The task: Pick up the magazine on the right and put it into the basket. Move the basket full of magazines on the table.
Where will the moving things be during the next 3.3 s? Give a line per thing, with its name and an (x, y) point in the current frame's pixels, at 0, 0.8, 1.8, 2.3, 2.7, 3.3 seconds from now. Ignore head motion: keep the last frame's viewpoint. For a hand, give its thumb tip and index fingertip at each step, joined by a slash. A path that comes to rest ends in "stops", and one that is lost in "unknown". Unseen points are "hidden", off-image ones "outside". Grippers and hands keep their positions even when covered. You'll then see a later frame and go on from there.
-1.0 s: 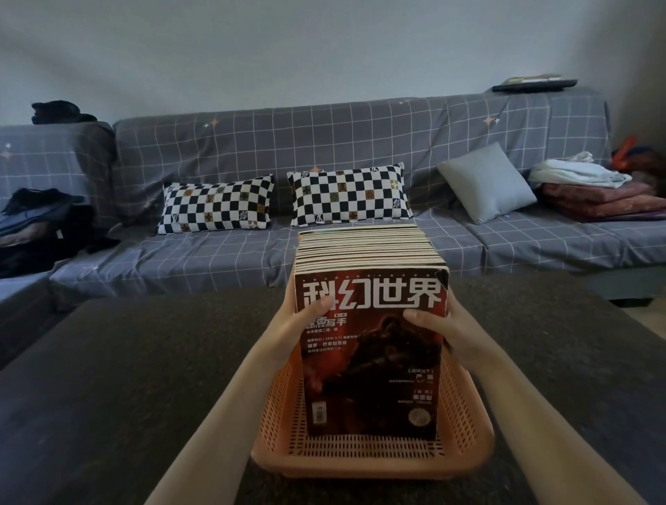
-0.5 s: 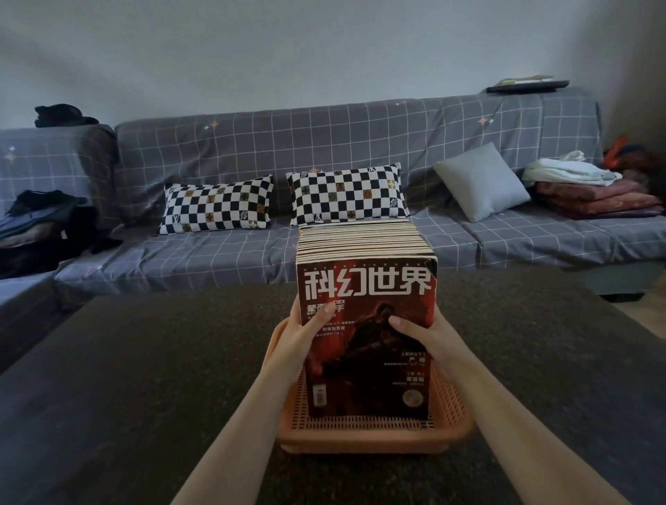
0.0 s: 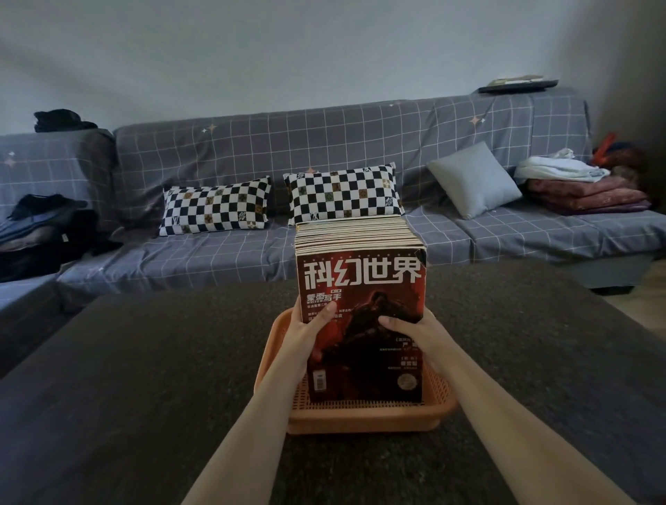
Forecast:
orange plastic basket: (357, 383) (360, 383) (471, 344) (522, 306) (528, 281) (524, 273)
stack of magazines with red cover: (361, 310) (360, 310) (467, 283) (520, 255) (527, 237) (523, 231)
left hand: (344, 304)/(321, 290) (286, 382)/(276, 371) (413, 338)/(395, 332) (478, 300)/(457, 298) (490, 275)/(472, 277) (490, 266)/(472, 269)
right hand: (376, 319)/(381, 296) (422, 383)/(444, 367) (547, 336)/(552, 329) (595, 293)/(598, 292) (592, 266)/(593, 270) (590, 255)/(586, 267)

